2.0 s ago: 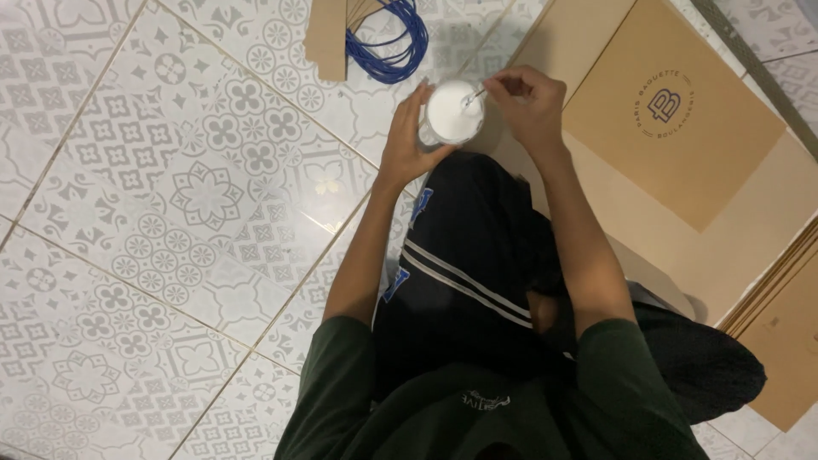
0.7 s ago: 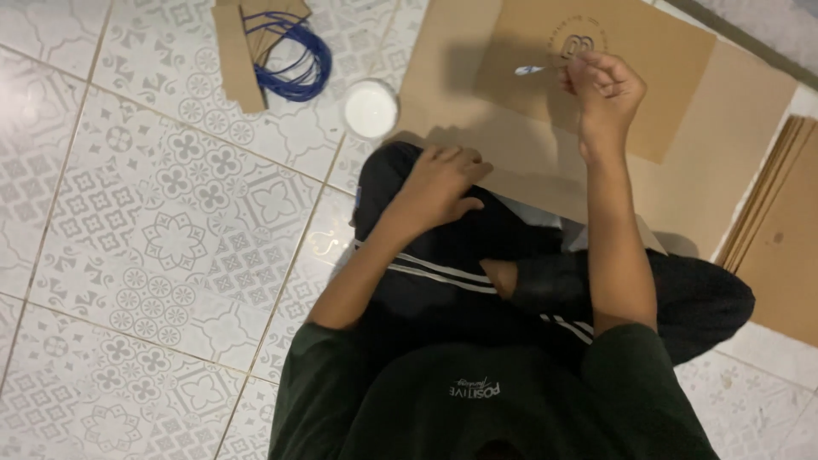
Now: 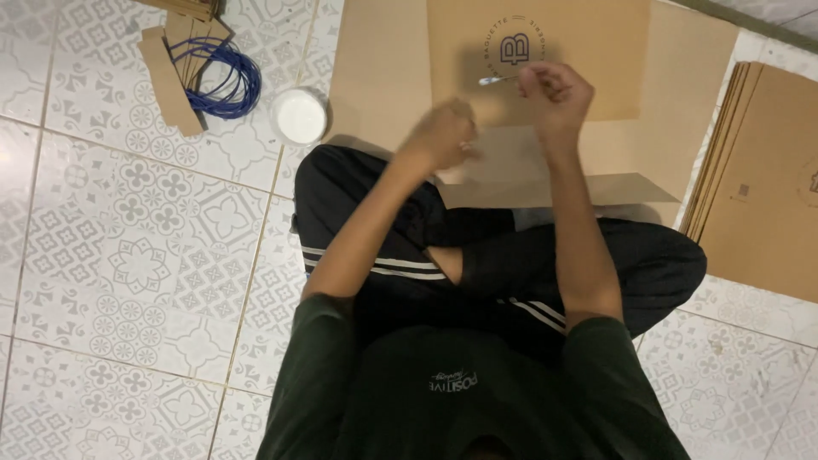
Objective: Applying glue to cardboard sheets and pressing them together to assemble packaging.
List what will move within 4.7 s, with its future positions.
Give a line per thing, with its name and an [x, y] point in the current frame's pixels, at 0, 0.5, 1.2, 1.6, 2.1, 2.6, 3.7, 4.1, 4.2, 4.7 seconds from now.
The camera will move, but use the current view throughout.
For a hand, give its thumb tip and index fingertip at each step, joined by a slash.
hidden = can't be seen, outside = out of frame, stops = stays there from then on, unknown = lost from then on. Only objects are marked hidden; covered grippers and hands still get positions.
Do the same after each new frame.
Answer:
small glue brush: [501, 78] [459, 110] [456, 111] [460, 111] [462, 114] [466, 116] [477, 117] [482, 118] [483, 118] [489, 119]
left hand: [471, 155]/[465, 144] [430, 139]/[436, 90] stops
right hand: [523, 75]/[528, 65] [472, 106]/[474, 100] [467, 108]/[469, 101] [472, 108]/[473, 102] [476, 111]/[479, 107] [482, 113]/[485, 109] [495, 114]/[498, 109] [497, 117]/[501, 111] stops

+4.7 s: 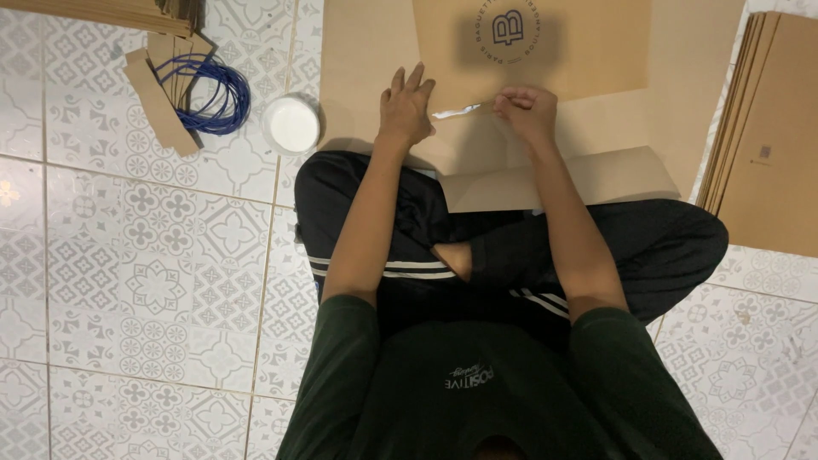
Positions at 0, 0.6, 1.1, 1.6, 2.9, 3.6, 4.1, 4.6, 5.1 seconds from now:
small glue brush: [483, 105] [488, 104] [494, 102] [502, 103] [519, 103] [521, 102] [525, 103] [530, 99] [506, 83]
right hand: [499, 102]/[503, 93] [504, 102]/[510, 92] [511, 98]/[517, 91] [516, 100]/[524, 90] [537, 103]/[541, 87] [541, 93]/[542, 96] [543, 95]/[547, 94] [550, 94]/[551, 89] [527, 78]/[538, 63]

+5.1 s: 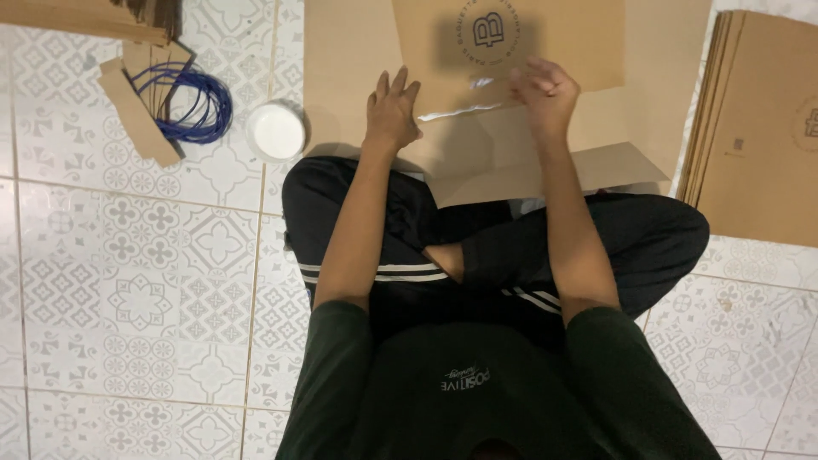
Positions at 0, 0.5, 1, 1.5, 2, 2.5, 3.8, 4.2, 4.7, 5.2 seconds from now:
small glue brush: [495, 80] [430, 106] [428, 108] [437, 111] [471, 89] [559, 78] [529, 96] [550, 95] [530, 81] [433, 107]
right hand: [515, 75]/[526, 60] [434, 103]/[439, 99] [438, 102]/[442, 97] [445, 102]/[450, 100] [509, 75]/[500, 76] [581, 63]/[589, 60] [548, 84]/[552, 82] [570, 84]/[572, 86] [553, 75]/[557, 74] [444, 105]/[447, 100]

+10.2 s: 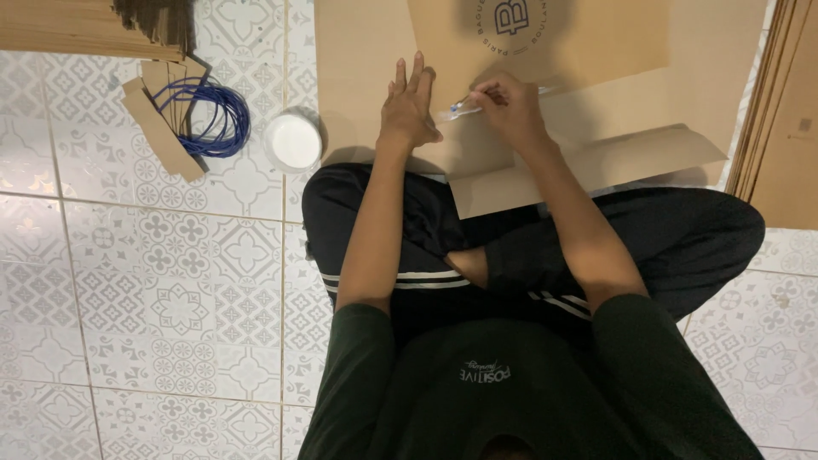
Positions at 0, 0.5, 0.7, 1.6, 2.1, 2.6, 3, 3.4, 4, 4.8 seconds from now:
small glue brush: [463, 101] [463, 109] [465, 109] [457, 102] [446, 106] [450, 105] [452, 109] [458, 108] [465, 109] [470, 108]
right hand: [471, 98]/[477, 93] [472, 101]/[478, 98] [474, 103]/[478, 100] [469, 99]/[473, 95] [454, 105]/[459, 103] [459, 104]/[463, 100] [460, 107]/[466, 103] [467, 103]/[471, 99] [474, 102]/[477, 100] [478, 102]/[482, 98]

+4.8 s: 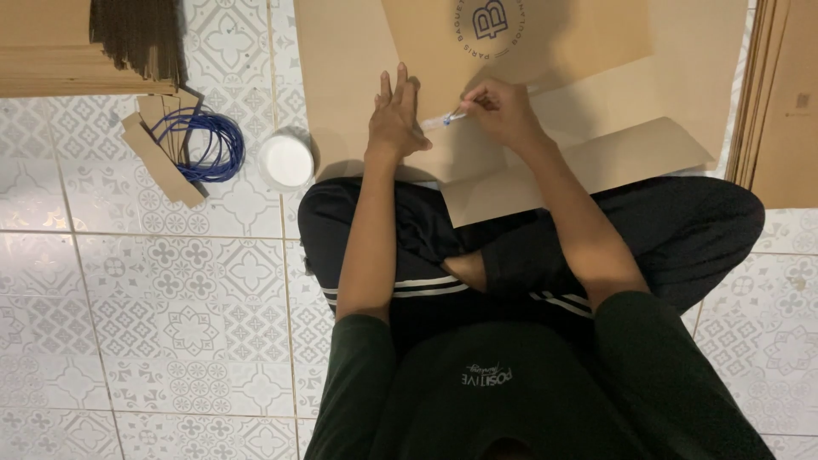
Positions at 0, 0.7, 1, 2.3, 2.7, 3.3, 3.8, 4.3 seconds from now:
small glue brush: [456, 112] [470, 100] [470, 104] [483, 103] [485, 106] [491, 105] [507, 91] [505, 100]
right hand: [464, 106]/[467, 102] [478, 95]/[481, 91] [476, 98]/[480, 94] [489, 98]/[495, 93] [492, 98]/[498, 95] [502, 95]/[504, 90] [514, 84]/[520, 81] [511, 90]/[517, 88]

